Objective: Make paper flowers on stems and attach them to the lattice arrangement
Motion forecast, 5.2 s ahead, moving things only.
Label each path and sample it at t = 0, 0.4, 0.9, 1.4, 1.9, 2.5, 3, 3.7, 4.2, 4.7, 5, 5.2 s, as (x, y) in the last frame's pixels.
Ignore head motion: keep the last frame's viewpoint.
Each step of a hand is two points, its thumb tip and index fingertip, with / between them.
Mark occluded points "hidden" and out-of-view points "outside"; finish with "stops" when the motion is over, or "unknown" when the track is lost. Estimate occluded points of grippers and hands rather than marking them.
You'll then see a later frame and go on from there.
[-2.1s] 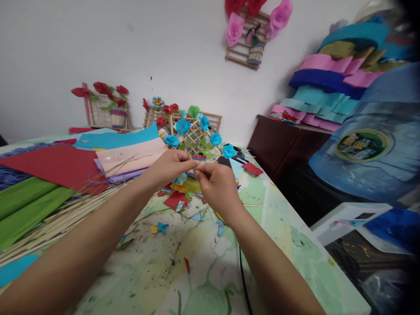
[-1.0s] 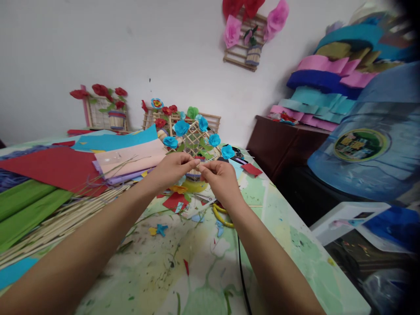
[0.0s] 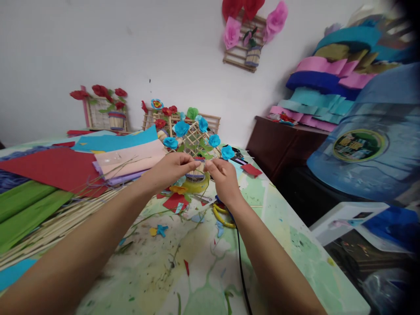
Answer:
thin flower stem: (202, 164) (197, 167) (195, 169) (194, 169) (196, 167) (196, 168) (195, 170) (198, 167) (195, 169) (192, 171) (192, 171) (197, 169)
left hand: (203, 162)/(188, 172) (200, 164)/(192, 172) (197, 167)/(183, 172) (198, 166)/(183, 174) (201, 158)/(180, 170) (198, 164)/(190, 170) (197, 164)/(185, 170) (199, 164)/(193, 170) (197, 166)/(187, 170) (195, 167)/(184, 171) (198, 164)/(182, 170) (201, 164)/(191, 172)
right hand: (207, 162)/(207, 175) (197, 172)/(196, 178) (196, 173)/(198, 185) (195, 175)/(196, 187) (197, 175)/(194, 183) (199, 173)/(200, 186) (196, 175)/(196, 186) (199, 172)/(196, 180) (197, 174)/(195, 184) (194, 177)/(194, 188) (193, 177)/(194, 188) (197, 174)/(196, 184)

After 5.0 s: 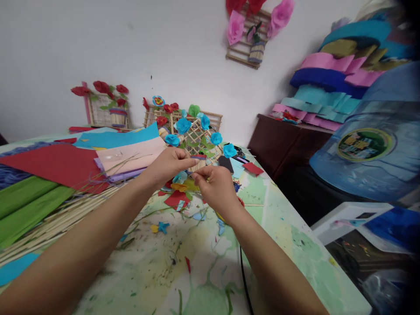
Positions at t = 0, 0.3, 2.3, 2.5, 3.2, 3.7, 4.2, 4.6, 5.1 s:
thin flower stem: (194, 169) (199, 167) (194, 189) (194, 189) (194, 191) (193, 188) (193, 184) (195, 171) (196, 171)
left hand: (200, 161)/(184, 168) (203, 162)/(193, 170) (197, 161)/(185, 169) stops

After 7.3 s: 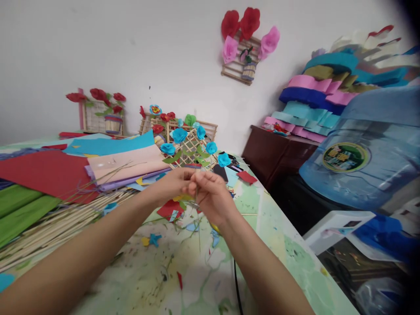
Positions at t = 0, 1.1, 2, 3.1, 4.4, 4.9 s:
thin flower stem: (198, 206) (192, 180) (194, 179) (191, 177) (192, 174) (193, 174)

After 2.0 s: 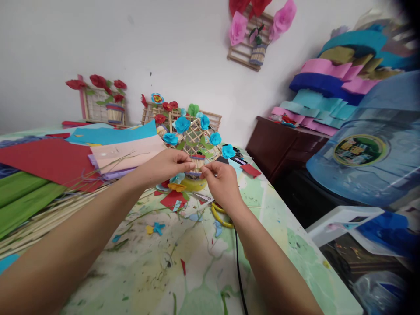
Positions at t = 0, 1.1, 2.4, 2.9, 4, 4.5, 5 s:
thin flower stem: (198, 170) (195, 167) (196, 164) (197, 164) (187, 159) (182, 158) (177, 157)
left hand: (198, 167)/(188, 173) (188, 164)/(179, 168) (197, 158)/(179, 171) (200, 158)/(196, 172) (190, 158)/(181, 165) unknown
right hand: (203, 168)/(200, 177) (202, 170)/(198, 179) (198, 169)/(195, 175) (200, 168)/(197, 174) (214, 160)/(211, 168) (229, 174)/(229, 176) (228, 204)/(233, 202)

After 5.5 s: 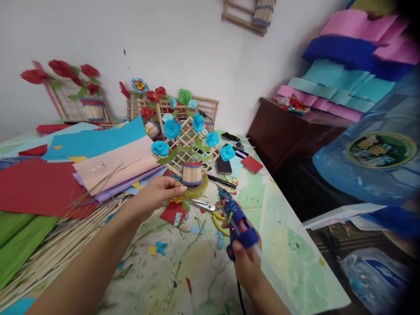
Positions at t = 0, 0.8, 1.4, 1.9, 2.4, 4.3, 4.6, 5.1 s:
blue hot glue gun: (238, 224) (210, 228) (210, 228) (211, 228) (211, 228) (215, 225) stops
right hand: (234, 239)/(225, 224) (206, 247)/(207, 242) (208, 253)/(208, 241) (211, 253)/(209, 243) (210, 253)/(209, 244) (212, 243)/(214, 244) (215, 244)/(214, 244) (212, 240)/(214, 244)

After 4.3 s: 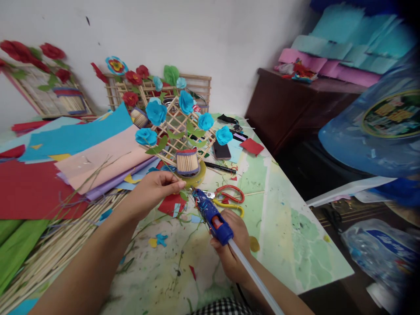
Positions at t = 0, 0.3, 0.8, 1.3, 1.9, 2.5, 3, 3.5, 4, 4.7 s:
thin flower stem: (182, 181) (182, 181) (179, 179) (182, 181) (182, 181) (180, 180) (173, 177) (153, 176) (155, 178) (148, 164)
blue hot glue gun: (212, 216) (213, 215) (213, 215) (212, 217) (212, 217) (212, 217) (228, 199) (230, 194) (233, 187) (233, 187)
left hand: (186, 183)/(179, 191) (186, 182)/(179, 190) (183, 181)/(176, 188) (186, 183)/(180, 189) (185, 182)/(179, 189) (185, 181)/(178, 188) (177, 179)/(171, 184) (160, 177)/(154, 185) (152, 175)/(149, 186) (166, 173)/(155, 183)
right hand: (209, 237)/(212, 235) (212, 237)/(213, 235) (209, 233)/(213, 234) (209, 240)/(213, 235) (211, 241)/(212, 237) (211, 240)/(215, 237) (224, 211)/(226, 211) (229, 200)/(237, 195) (171, 186)/(166, 183) (185, 180)/(181, 189)

